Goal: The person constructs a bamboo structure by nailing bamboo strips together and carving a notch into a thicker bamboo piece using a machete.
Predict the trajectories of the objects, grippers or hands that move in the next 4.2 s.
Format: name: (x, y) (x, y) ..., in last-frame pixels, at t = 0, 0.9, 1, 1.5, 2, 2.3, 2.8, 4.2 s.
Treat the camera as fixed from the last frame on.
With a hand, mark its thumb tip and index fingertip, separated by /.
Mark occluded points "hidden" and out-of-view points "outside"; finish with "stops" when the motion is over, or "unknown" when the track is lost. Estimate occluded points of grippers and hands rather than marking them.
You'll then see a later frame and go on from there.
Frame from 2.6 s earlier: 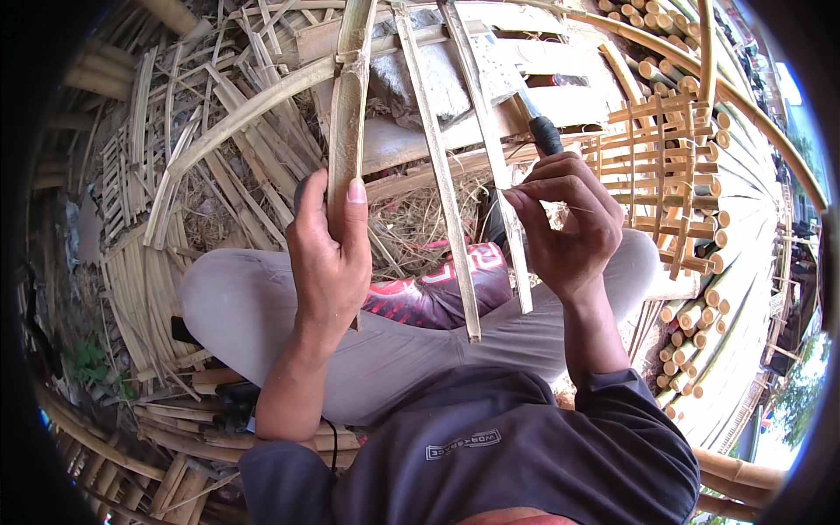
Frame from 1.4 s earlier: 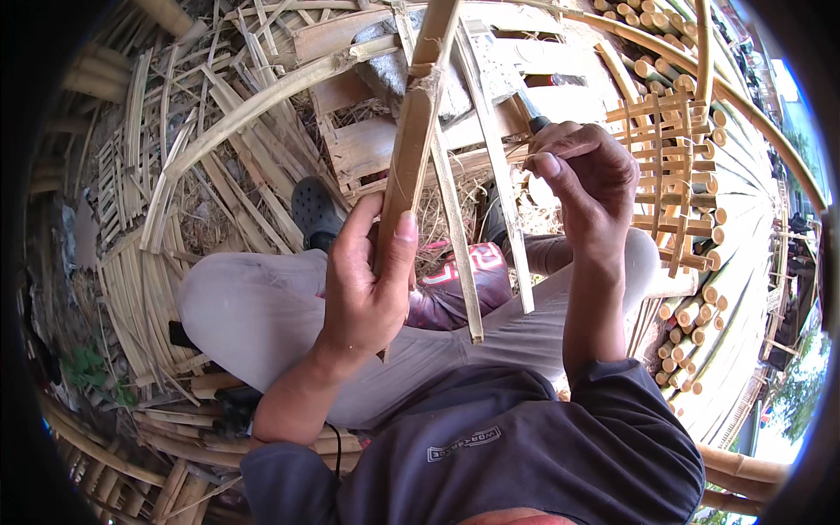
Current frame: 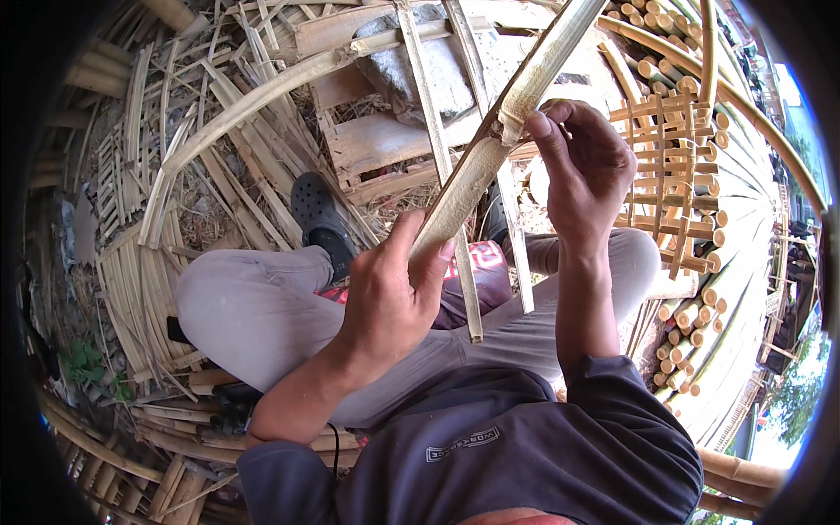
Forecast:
wide split bamboo strip: (503, 127) (524, 158) (523, 158) (521, 163) (470, 131) (485, 122) (517, 154) (464, 120)
left hand: (444, 236)/(432, 217) (444, 249)/(433, 213) (442, 250)/(432, 215) (432, 246)/(429, 212) (416, 227)/(399, 195) (431, 232)/(418, 206) (452, 249)/(437, 225) (427, 222)/(421, 220)
right hand: (530, 124)/(538, 116) (547, 129)/(543, 115) (541, 134)/(541, 124) (529, 159)/(540, 154) (493, 307)/(481, 290) (554, 229)/(537, 217) (614, 90)/(599, 88) (550, 142)/(568, 134)

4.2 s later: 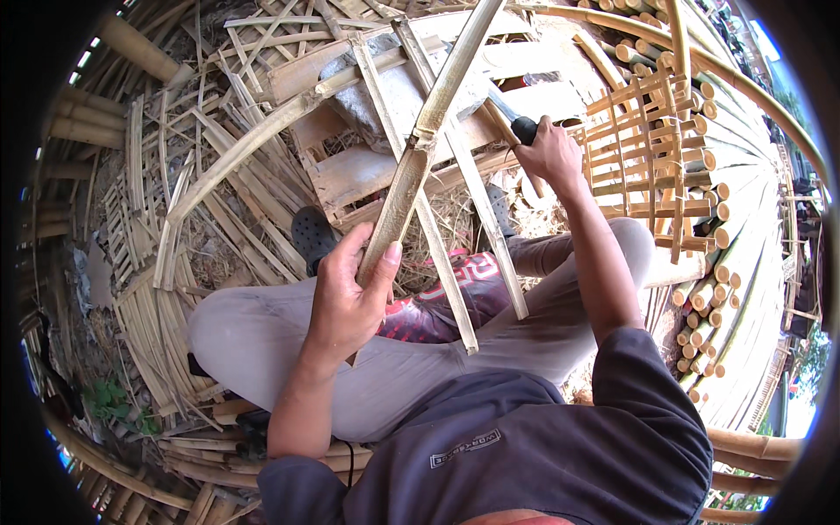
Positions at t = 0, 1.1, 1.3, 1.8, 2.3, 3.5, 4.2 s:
wide split bamboo strip: (421, 144) (438, 159) (458, 161) (467, 168) (497, 188) (513, 210) (494, 200)
machete with black handle: (500, 105) (425, 71) (513, 62) (459, 57) (599, 44) (733, 147) (449, 131)
left hand: (398, 246)/(397, 244) (402, 251)/(398, 271) (406, 257)/(404, 279) (415, 268)/(411, 284) (434, 293)/(425, 294) (456, 288)/(440, 282) (447, 296)/(433, 287)
right hand: (527, 146)/(545, 135) (505, 150)/(519, 141) (536, 139)/(546, 126) (558, 145)/(566, 128) (617, 121)/(626, 106) (728, 220)/(737, 216) (561, 211)/(571, 189)

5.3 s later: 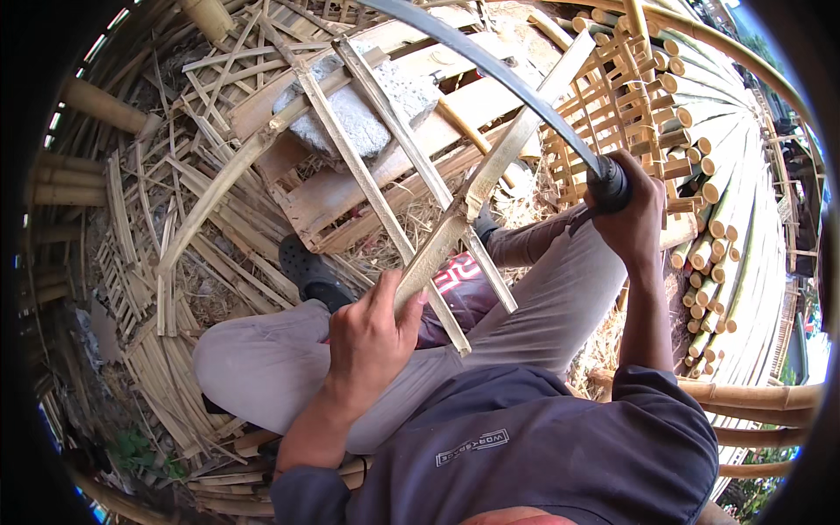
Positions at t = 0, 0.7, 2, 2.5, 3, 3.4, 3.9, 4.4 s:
wide split bamboo strip: (463, 210) (450, 203) (464, 206) (473, 225) (466, 225) (466, 218) (461, 218) (446, 210)
machete with black handle: (514, 81) (414, 166) (511, 98) (592, 96) (575, 92) (457, 123) (428, 136) (402, 177)
left hand: (421, 295)/(402, 280) (421, 298)/(400, 274) (397, 284)/(388, 284) (409, 290)/(394, 291) (406, 289)/(391, 289) (410, 287)/(395, 289) (408, 283)/(393, 284) (401, 280)/(392, 289)
right hand: (595, 188)/(602, 168) (545, 236)/(548, 192) (553, 248)/(544, 221) (600, 225)/(590, 213) (584, 236)/(570, 213) (534, 282)/(514, 256) (505, 291)/(493, 264) (487, 270)/(482, 246)

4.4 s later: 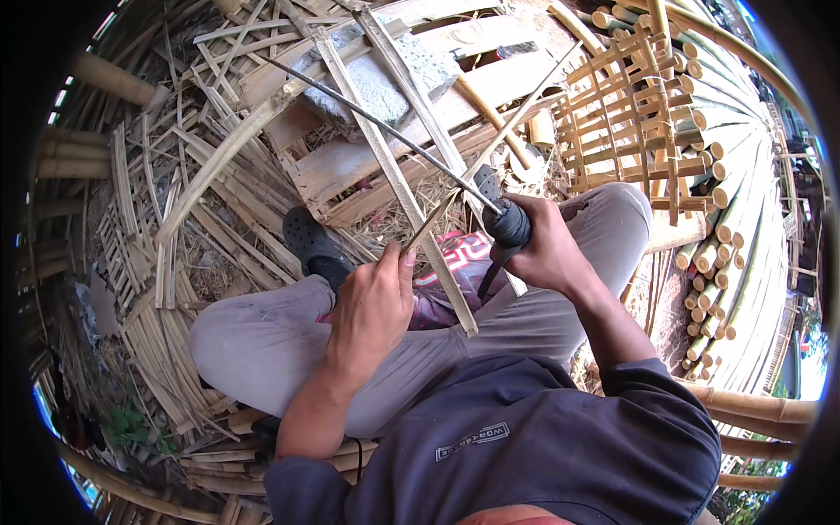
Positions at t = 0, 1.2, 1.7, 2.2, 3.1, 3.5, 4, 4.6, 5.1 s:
wide split bamboo strip: (462, 184) (499, 180) (494, 191) (506, 197) (505, 151) outside outside (467, 21) (504, 26)
machete with black handle: (417, 148) (602, 84) (474, 42) (431, 79) outside (705, 18) (334, 151) (324, 174) (425, 19)
left hand: (411, 252)/(401, 262) (515, 288)/(515, 293) (261, 72)/outside (246, 79)/outside (301, 200)/(277, 190) (339, 147)/(356, 186) (397, 187)/(413, 215) (406, 208)/(418, 244) (418, 224)/(433, 266)
right hand: (500, 248)/(496, 223) (504, 236)/(523, 218) (520, 227)/(533, 205) (536, 234)/(539, 204) (694, 144)/(695, 129) (650, 122)/(666, 123) (481, 200)/(482, 158) (483, 181)/(473, 148) (554, 104)/(567, 79)

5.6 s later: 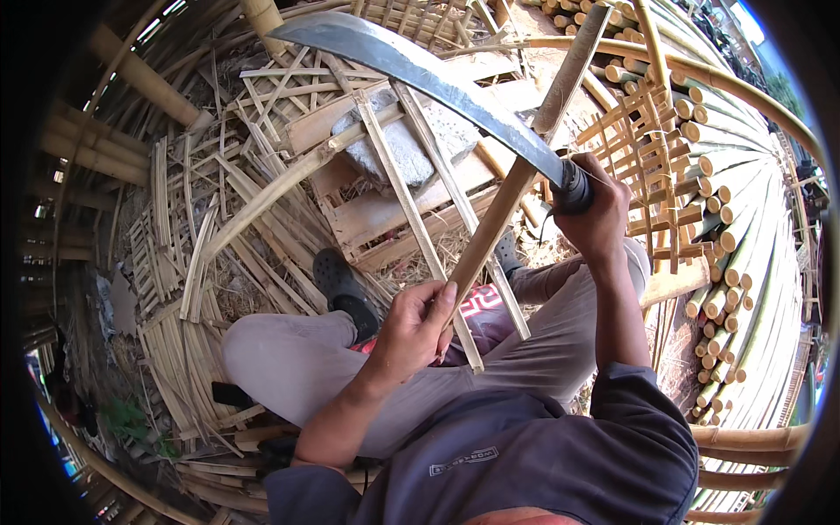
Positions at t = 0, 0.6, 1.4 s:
wide split bamboo strip: (541, 134) (570, 205) (522, 167)
machete with black handle: (466, 98) (663, 75) (713, 119)
left hand: (455, 287)/(456, 316) (463, 312)/(454, 339) (426, 272)/(415, 293)
right hand: (554, 181)/(567, 165) (669, 150)/(674, 143) (761, 164)/(758, 141)

